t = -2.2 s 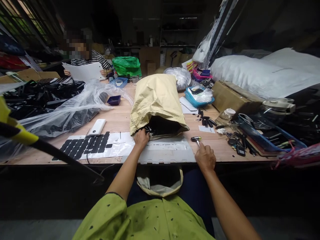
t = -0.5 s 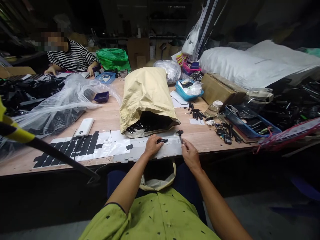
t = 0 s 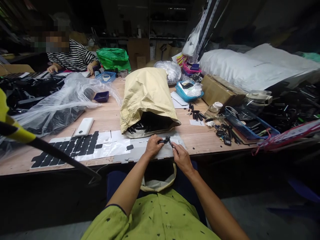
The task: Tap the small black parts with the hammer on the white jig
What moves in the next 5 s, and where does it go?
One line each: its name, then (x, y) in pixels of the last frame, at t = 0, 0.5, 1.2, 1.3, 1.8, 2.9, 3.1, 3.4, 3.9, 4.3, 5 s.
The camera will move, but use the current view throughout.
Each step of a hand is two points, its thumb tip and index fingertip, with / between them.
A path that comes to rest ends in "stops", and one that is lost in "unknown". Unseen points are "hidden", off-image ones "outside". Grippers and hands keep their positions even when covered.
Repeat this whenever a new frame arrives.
small hammer with black and yellow head: (170, 143) (170, 144) (189, 135) (189, 135) (188, 135) (187, 135) (187, 135) (187, 134) (186, 134) (181, 138) (170, 142)
small black plastic part: (162, 141) (162, 141) (166, 149) (164, 158) hidden hidden hidden hidden hidden hidden hidden
small black plastic part: hidden hidden hidden hidden hidden hidden (132, 129) (141, 138) (160, 141) stops
left hand: (162, 143)/(164, 141) (163, 144)/(165, 141) (165, 152)/(165, 149) (163, 161)/(164, 157) (142, 140)/(143, 138) (131, 127)/(126, 129) (130, 128)/(129, 130) (143, 140)/(141, 138) (160, 144)/(160, 140) (162, 143)/(161, 140) (164, 143)/(163, 141)
right hand: (175, 148)/(169, 142) (174, 149)/(169, 144) (192, 141)/(189, 137) (191, 141)/(189, 137) (191, 141)/(189, 137) (190, 140)/(188, 136) (189, 140)/(188, 135) (189, 141)/(188, 136) (188, 141)/(187, 135) (184, 144)/(180, 139) (173, 148)/(168, 142)

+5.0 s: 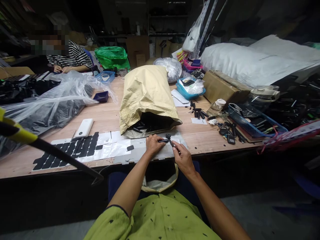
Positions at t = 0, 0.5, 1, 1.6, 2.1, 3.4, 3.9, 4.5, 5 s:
small hammer with black and yellow head: (171, 142) (186, 138) (188, 134) (187, 134) (188, 134) (172, 143) (172, 143) (189, 133) (188, 134)
small black plastic part: (163, 141) (165, 142) (163, 164) hidden hidden hidden hidden hidden hidden
small black plastic part: hidden hidden hidden (136, 129) (135, 130) (164, 140) (164, 141) (166, 150) hidden
left hand: (165, 143)/(165, 140) (166, 144)/(166, 141) (161, 166)/(162, 162) (137, 129)/(135, 132) (139, 131)/(138, 133) (164, 143)/(165, 141) (165, 143)/(166, 141) (166, 154)/(167, 150) (157, 158)/(158, 151)
right hand: (174, 148)/(169, 142) (189, 143)/(185, 138) (191, 140)/(190, 135) (191, 139)/(189, 134) (190, 139)/(189, 134) (176, 147)/(171, 142) (175, 147)/(170, 142) (192, 139)/(190, 135) (192, 139)/(190, 135)

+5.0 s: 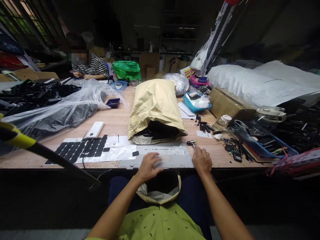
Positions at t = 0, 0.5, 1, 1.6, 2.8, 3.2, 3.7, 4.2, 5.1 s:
small hammer with black and yellow head: (193, 145) (192, 146) (192, 145) (187, 148) (184, 151) (196, 147) stops
small black plastic part: hidden (147, 133) (171, 151) (170, 150) (172, 150) (172, 155) hidden hidden hidden
left hand: (160, 167)/(161, 160) (147, 137)/(147, 136) (168, 151)/(169, 151) (168, 153)/(169, 151) (170, 153)/(170, 150) (171, 160)/(172, 156) (160, 181)/(163, 174) (159, 133)/(159, 132) (168, 152)/(169, 149)
right hand: (196, 151)/(195, 147) (195, 151)/(194, 147) (194, 151)/(194, 146) (189, 155)/(186, 149) (188, 156)/(184, 151) (199, 153)/(197, 149) stops

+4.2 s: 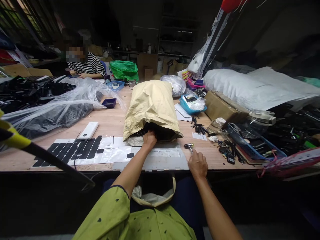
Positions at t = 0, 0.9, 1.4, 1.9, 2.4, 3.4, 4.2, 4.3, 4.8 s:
small hammer with black and yellow head: (190, 149) (191, 149) (175, 152) (170, 154) (190, 148) (189, 147) (189, 147) (189, 147) (183, 152)
left hand: (155, 135)/(155, 134) (163, 154)/(165, 151) (164, 155)/(165, 151) (164, 155)/(166, 152) (166, 156)/(167, 153) (164, 138)/(161, 139) (164, 153)/(163, 151) stops
right hand: (193, 155)/(192, 150) (192, 155)/(191, 150) (176, 158)/(173, 152) (172, 160)/(168, 154) (192, 154)/(190, 149) (191, 153)/(190, 148) (191, 153)/(190, 148) (190, 153)/(190, 147) (185, 158)/(182, 153)

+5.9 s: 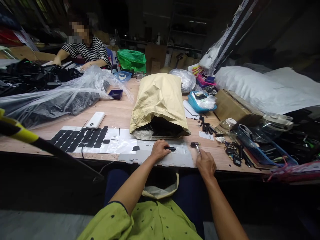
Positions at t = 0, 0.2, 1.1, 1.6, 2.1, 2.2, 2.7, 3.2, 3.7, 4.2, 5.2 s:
small hammer with black and yellow head: (197, 148) (196, 145) (194, 145) (193, 145) (194, 146) (190, 147) (177, 153) (184, 151) (195, 146) stops
small black plastic part: hidden hidden hidden (166, 140) (167, 148) (168, 148) (169, 149) (170, 149) (169, 163) hidden hidden
small black plastic part: hidden hidden hidden hidden hidden hidden hidden hidden hidden (151, 137) (166, 147)
left hand: (169, 151)/(170, 149) (170, 152)/(170, 149) (161, 135)/(164, 134) (164, 141)/(165, 140) (166, 149)/(167, 148) (166, 150)/(167, 148) (167, 150)/(168, 149) (169, 151)/(170, 150) (166, 165)/(168, 162) (155, 137)/(154, 137) (164, 148)/(166, 146)
right hand: (198, 154)/(196, 149) (199, 152)/(197, 147) (195, 151)/(195, 146) (194, 151)/(195, 146) (195, 152)/(192, 146) (191, 153)/(188, 148) (179, 157)/(175, 152) (185, 156)/(182, 152) (197, 152)/(195, 147) stops

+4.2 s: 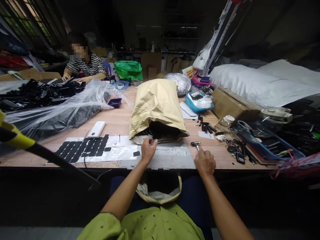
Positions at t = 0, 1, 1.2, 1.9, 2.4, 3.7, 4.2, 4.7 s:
small hammer with black and yellow head: (198, 147) (196, 147) (196, 147) (179, 154) (184, 152) (197, 146) stops
small black plastic part: (152, 141) (168, 150) (168, 151) (170, 151) (171, 152) hidden hidden hidden
small black plastic part: hidden hidden hidden hidden hidden hidden (149, 131) (152, 138)
left hand: (156, 141)/(154, 141) (166, 152)/(168, 150) (166, 153)/(168, 151) (167, 153)/(169, 151) (169, 154)/(170, 152) (167, 182)/(167, 177) (152, 131)/(149, 133) (156, 140)/(153, 138)
right hand: (199, 153)/(198, 148) (197, 153)/(196, 147) (198, 153)/(196, 147) (181, 159)/(177, 153) (187, 158)/(183, 152) (199, 152)/(198, 147) stops

